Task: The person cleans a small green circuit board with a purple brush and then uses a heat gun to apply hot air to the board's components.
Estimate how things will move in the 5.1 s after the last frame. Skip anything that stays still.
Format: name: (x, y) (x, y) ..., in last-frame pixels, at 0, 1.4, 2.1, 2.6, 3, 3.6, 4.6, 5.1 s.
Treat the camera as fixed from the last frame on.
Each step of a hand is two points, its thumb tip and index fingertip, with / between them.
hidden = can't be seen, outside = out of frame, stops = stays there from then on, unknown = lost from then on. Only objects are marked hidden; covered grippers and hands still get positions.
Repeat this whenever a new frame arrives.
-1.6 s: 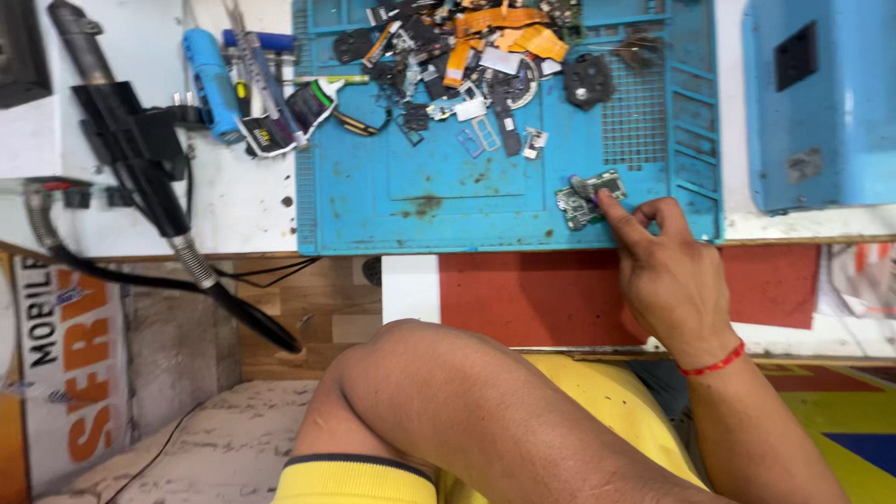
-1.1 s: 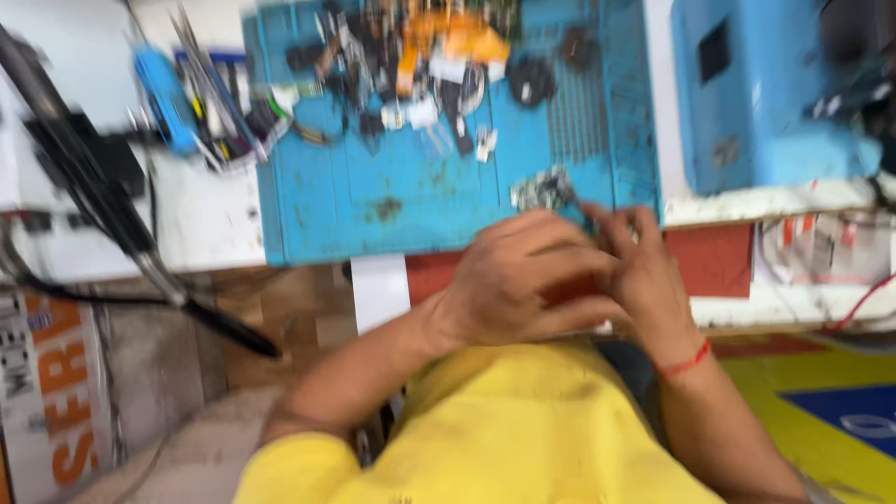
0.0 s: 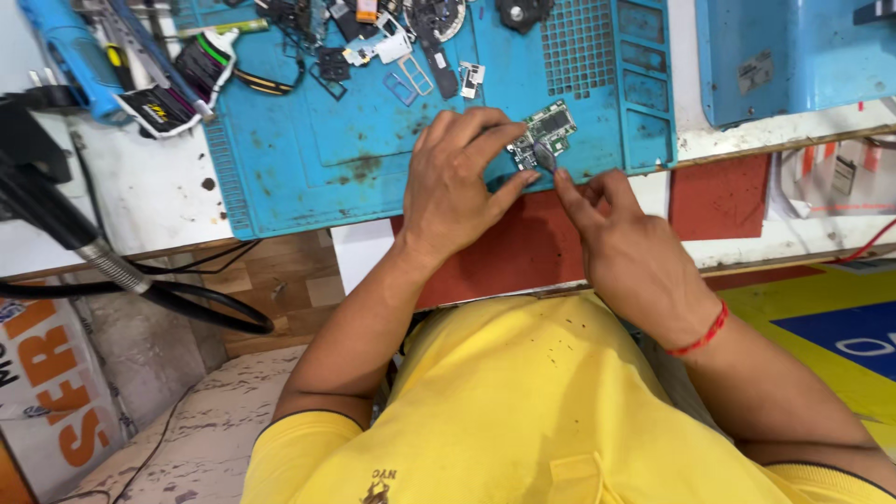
purple brush: (553, 167) (533, 167) (548, 156) (575, 114) (574, 137) (530, 172) (542, 160) (565, 134)
left hand: (527, 178)/(515, 127) (522, 183)/(509, 109) (524, 180)/(511, 104) (527, 181)/(511, 113) (527, 177)/(513, 115) (523, 177)/(516, 109) stops
right hand: (593, 213)/(556, 154) (567, 209)/(544, 161) (576, 208)/(558, 160) (609, 192)/(588, 133) (602, 182)/(584, 133) (585, 206)/(545, 156) (585, 203)/(555, 158) (588, 192)/(566, 146)

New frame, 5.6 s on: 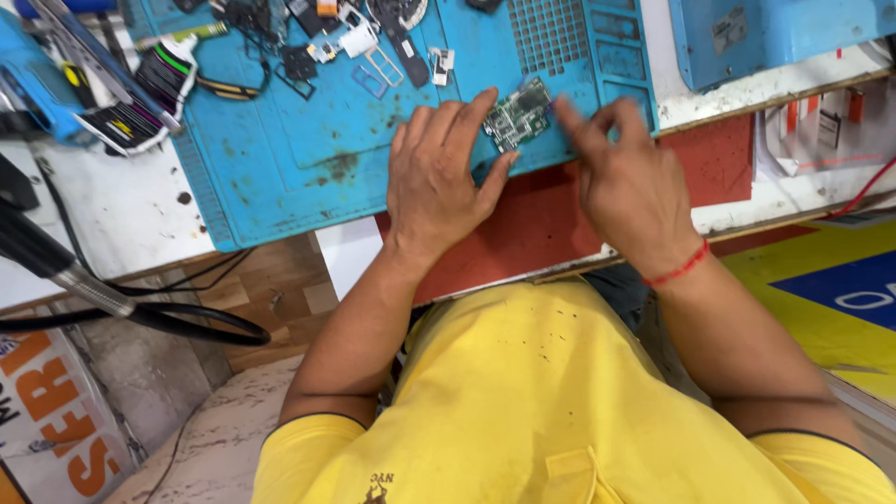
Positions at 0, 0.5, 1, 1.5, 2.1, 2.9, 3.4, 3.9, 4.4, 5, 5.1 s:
purple brush: (552, 102) (553, 84) (552, 96) (553, 92) (518, 149) (520, 139) (522, 140) (530, 118) (546, 108) (556, 112) (543, 105)
left hand: (514, 157)/(493, 91) (509, 155)/(494, 96) (511, 158)/(496, 97) (513, 158)/(498, 96) (509, 156)/(493, 92) (510, 154)/(493, 88) (508, 156)/(489, 89) (504, 161)/(486, 81) (506, 164)/(481, 87) (499, 143)/(477, 89) (509, 157)/(488, 117)
right hand: (579, 165)/(553, 113) (580, 146)/(551, 88) (583, 156)/(553, 105) (584, 152)/(556, 102) (556, 174)/(521, 134) (563, 173)/(536, 130) (569, 177)/(532, 135) (575, 163)/(537, 121) (573, 152)/(539, 99) (572, 155)/(558, 101) (550, 170)/(544, 108)

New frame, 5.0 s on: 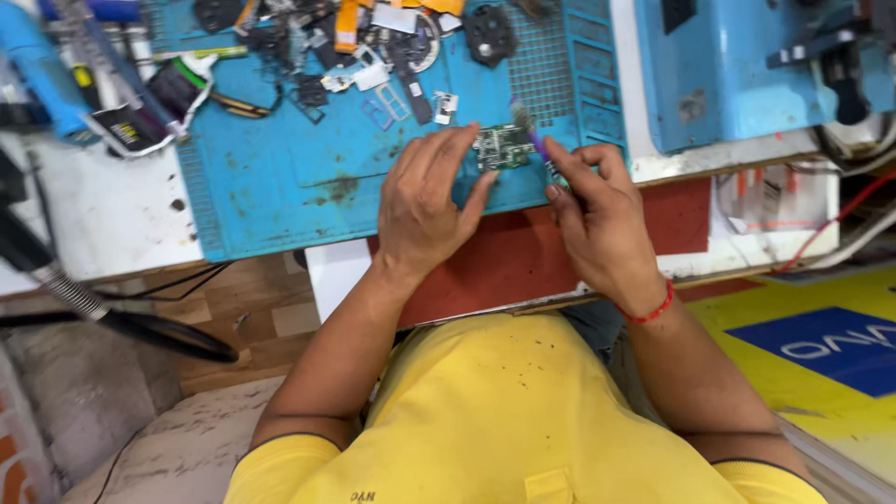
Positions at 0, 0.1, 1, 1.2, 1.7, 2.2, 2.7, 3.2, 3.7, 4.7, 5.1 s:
small green circuit board: (503, 146) (508, 136) (493, 149) (493, 143) (488, 138) (488, 137) (487, 148) (485, 139) (488, 137) (483, 146) (485, 148)
purple brush: (540, 148) (530, 141) (462, 196) (474, 155) (454, 167) (464, 153) (473, 196) (473, 148) (455, 187) (440, 179) (458, 186)
left hand: (490, 171)/(474, 122) (499, 184)/(483, 147) (419, 246)/(433, 221) (428, 222)/(448, 191) (415, 221)/(438, 189) (420, 227)/(443, 197) (432, 231)/(457, 192) (421, 233)/(444, 193) (413, 241)/(434, 197) (406, 245)/(418, 196) (420, 236)/(435, 190)
right hand: (552, 187)/(542, 139) (534, 199)/(532, 144) (516, 182)/(516, 120) (506, 177)/(506, 115) (518, 154)/(509, 104) (517, 152)/(514, 117) (521, 150)/(519, 112) (513, 153)/(509, 117) (520, 141)/(515, 107) (515, 144)/(511, 111) (518, 146)/(512, 114)

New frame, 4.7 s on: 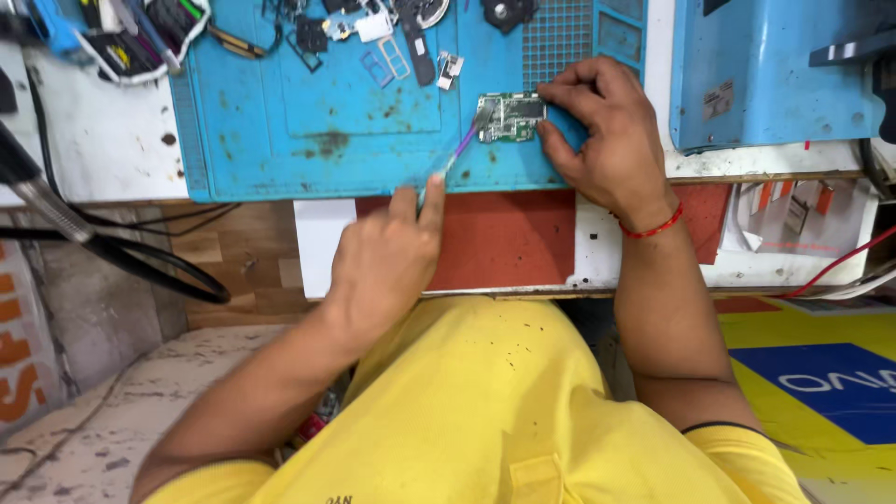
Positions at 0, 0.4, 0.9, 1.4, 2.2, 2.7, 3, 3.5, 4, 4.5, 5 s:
purple brush: (459, 148) (477, 158) (483, 109) (480, 168) (485, 118) (471, 159) (472, 165) (470, 122) (464, 158) (482, 169) (534, 132)
left hand: (413, 214)/(433, 163) (430, 206)/(452, 160) (425, 201)/(447, 155) (435, 206)/(459, 158) (436, 215)/(445, 171) (437, 214)/(453, 165) (443, 215)/(450, 172) (447, 204)/(442, 178) (446, 215)/(449, 174) (456, 205)/(454, 180) (494, 198)/(502, 183)
right hand: (547, 121)/(548, 83) (550, 123)/(549, 86) (520, 146)/(548, 99) (538, 132)/(553, 84) (532, 145)/(551, 105) (536, 129)/(556, 80) (538, 132)/(558, 85) (526, 142)/(548, 103) (527, 144)/(547, 101) (531, 130)/(557, 90) (526, 181)/(519, 144)

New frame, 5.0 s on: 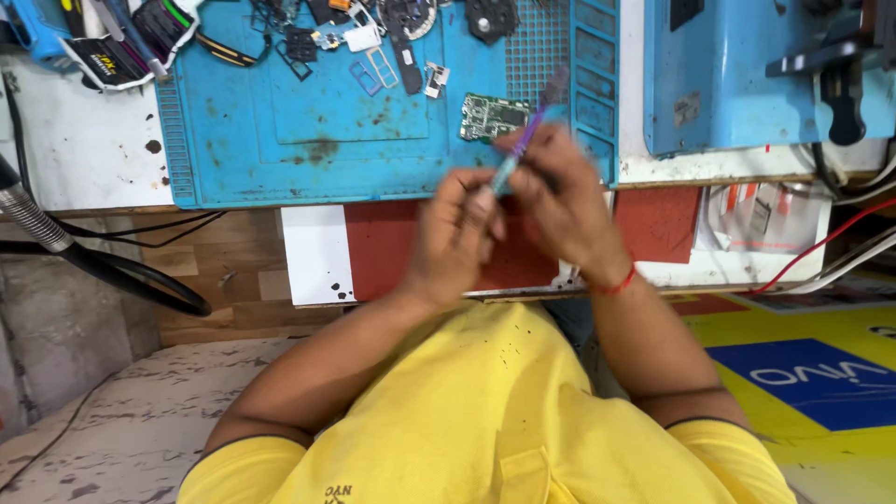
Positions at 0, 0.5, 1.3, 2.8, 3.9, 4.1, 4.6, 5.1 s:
small green circuit board: (494, 119) (492, 127) (504, 139) stops
purple brush: (521, 144) (605, 141) (546, 120) (497, 161) (506, 152) (513, 142) (518, 167) (525, 148)
left hand: (486, 204)/(492, 191) (488, 181)/(483, 124) (493, 179)/(474, 71) (485, 178)/(478, 100) (488, 174)/(473, 103) (492, 175)/(476, 101) (492, 177)/(475, 102) (486, 176)/(475, 112)
right hand: (515, 188)/(508, 155) (599, 195)/(610, 140) (569, 178)/(548, 120) (549, 220)/(517, 144) (546, 194)/(513, 142) (553, 197)/(517, 147) (548, 211)/(538, 151) (549, 204)/(529, 150)

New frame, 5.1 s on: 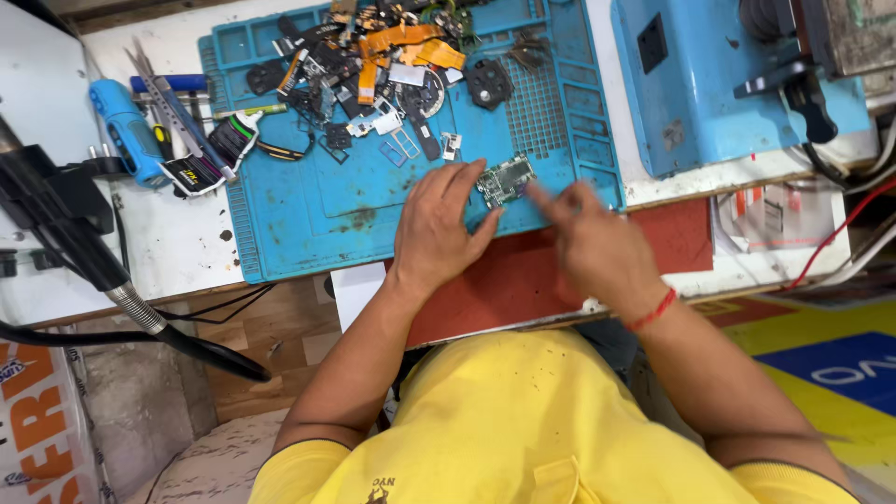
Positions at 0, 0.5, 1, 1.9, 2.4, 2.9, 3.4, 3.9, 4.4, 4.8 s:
purple brush: (528, 185) (537, 167) (523, 169) (508, 185) (508, 200) (508, 184) (501, 202) (505, 203) (526, 175) (502, 194)
right hand: (556, 230)/(532, 186) (562, 224)/(533, 181) (551, 226)/(524, 189) (544, 219)/(517, 183) (551, 228)/(520, 190) (544, 220)/(517, 184) (548, 226)/(515, 190) (550, 227)/(518, 190) (549, 213)/(519, 177) (549, 219)/(518, 184)

